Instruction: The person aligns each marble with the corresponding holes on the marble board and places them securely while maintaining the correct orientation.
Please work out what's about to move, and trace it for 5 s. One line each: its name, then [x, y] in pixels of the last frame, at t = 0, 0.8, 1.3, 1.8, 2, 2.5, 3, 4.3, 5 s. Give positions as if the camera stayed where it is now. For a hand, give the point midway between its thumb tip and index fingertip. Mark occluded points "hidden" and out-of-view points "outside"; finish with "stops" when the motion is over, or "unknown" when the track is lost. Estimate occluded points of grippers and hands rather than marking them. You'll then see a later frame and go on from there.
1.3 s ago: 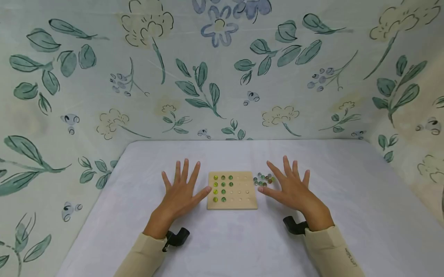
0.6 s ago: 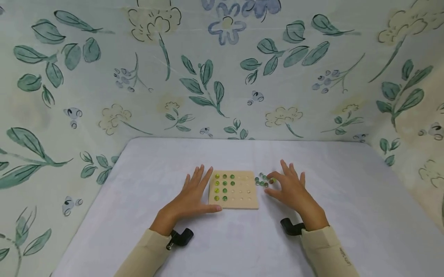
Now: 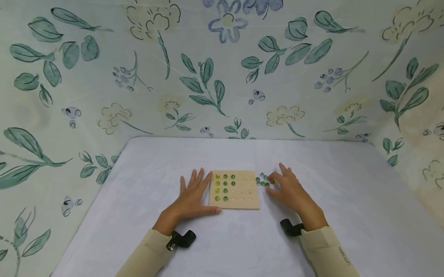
brown glass marble: hidden hidden [269, 182] [268, 182] [267, 182] [268, 181] [253, 176] [239, 175] [239, 174]
right hand: [272, 187] [270, 187] [271, 187] [271, 186] [270, 186] [271, 184] [256, 179] [242, 175] [242, 175]

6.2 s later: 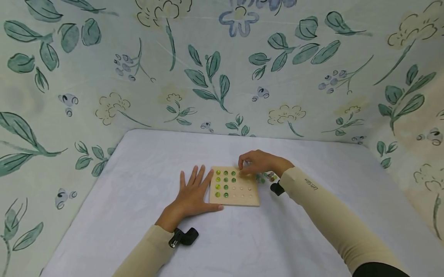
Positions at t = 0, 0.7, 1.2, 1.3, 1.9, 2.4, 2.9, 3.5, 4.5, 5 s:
right hand: [243, 173] [244, 172] [250, 172] [253, 173] [271, 175] [274, 176] [273, 175] [275, 175] [277, 177] [279, 179]

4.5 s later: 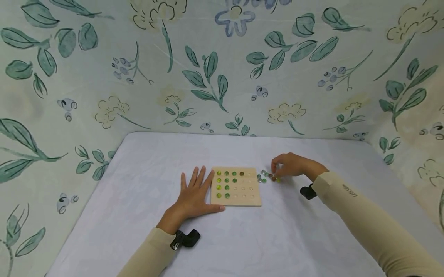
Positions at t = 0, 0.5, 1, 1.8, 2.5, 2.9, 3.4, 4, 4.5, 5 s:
clear amber marble: [274, 174] [276, 174] [276, 175] [277, 174] [277, 173] [273, 169] [259, 169] [249, 170] stops
right hand: [278, 176] [280, 178] [280, 177] [281, 176] [282, 175] [277, 171] [263, 170] [253, 172] stops

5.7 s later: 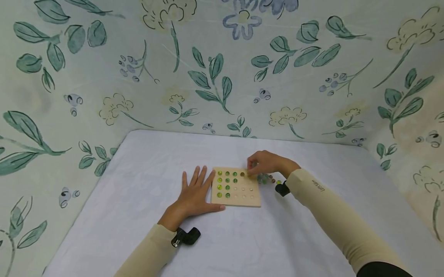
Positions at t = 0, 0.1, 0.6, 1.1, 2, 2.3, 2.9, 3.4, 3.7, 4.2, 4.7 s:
right hand: [252, 173] [252, 173] [252, 173] [251, 172] [259, 169] [268, 173] [277, 177] [278, 179] stops

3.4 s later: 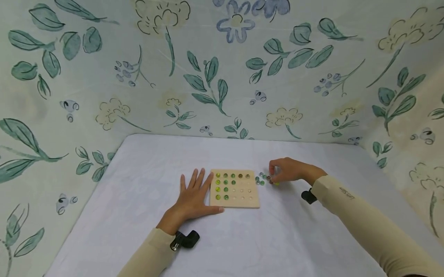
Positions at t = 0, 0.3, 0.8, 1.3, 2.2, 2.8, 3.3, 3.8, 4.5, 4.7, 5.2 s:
red glass marble: [271, 182] [271, 182] [272, 181] [272, 181] [272, 181] [271, 180] [259, 179] [248, 178] [242, 181] stops
right hand: [275, 179] [276, 180] [276, 181] [276, 181] [277, 182] [274, 181] [262, 181] [252, 180] [247, 182] stops

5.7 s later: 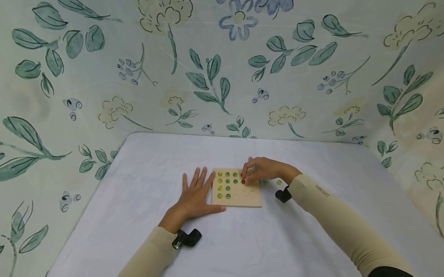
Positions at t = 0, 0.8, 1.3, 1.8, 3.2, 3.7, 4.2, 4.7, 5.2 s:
right hand: [248, 181] [262, 176] [273, 175] [277, 177] unknown

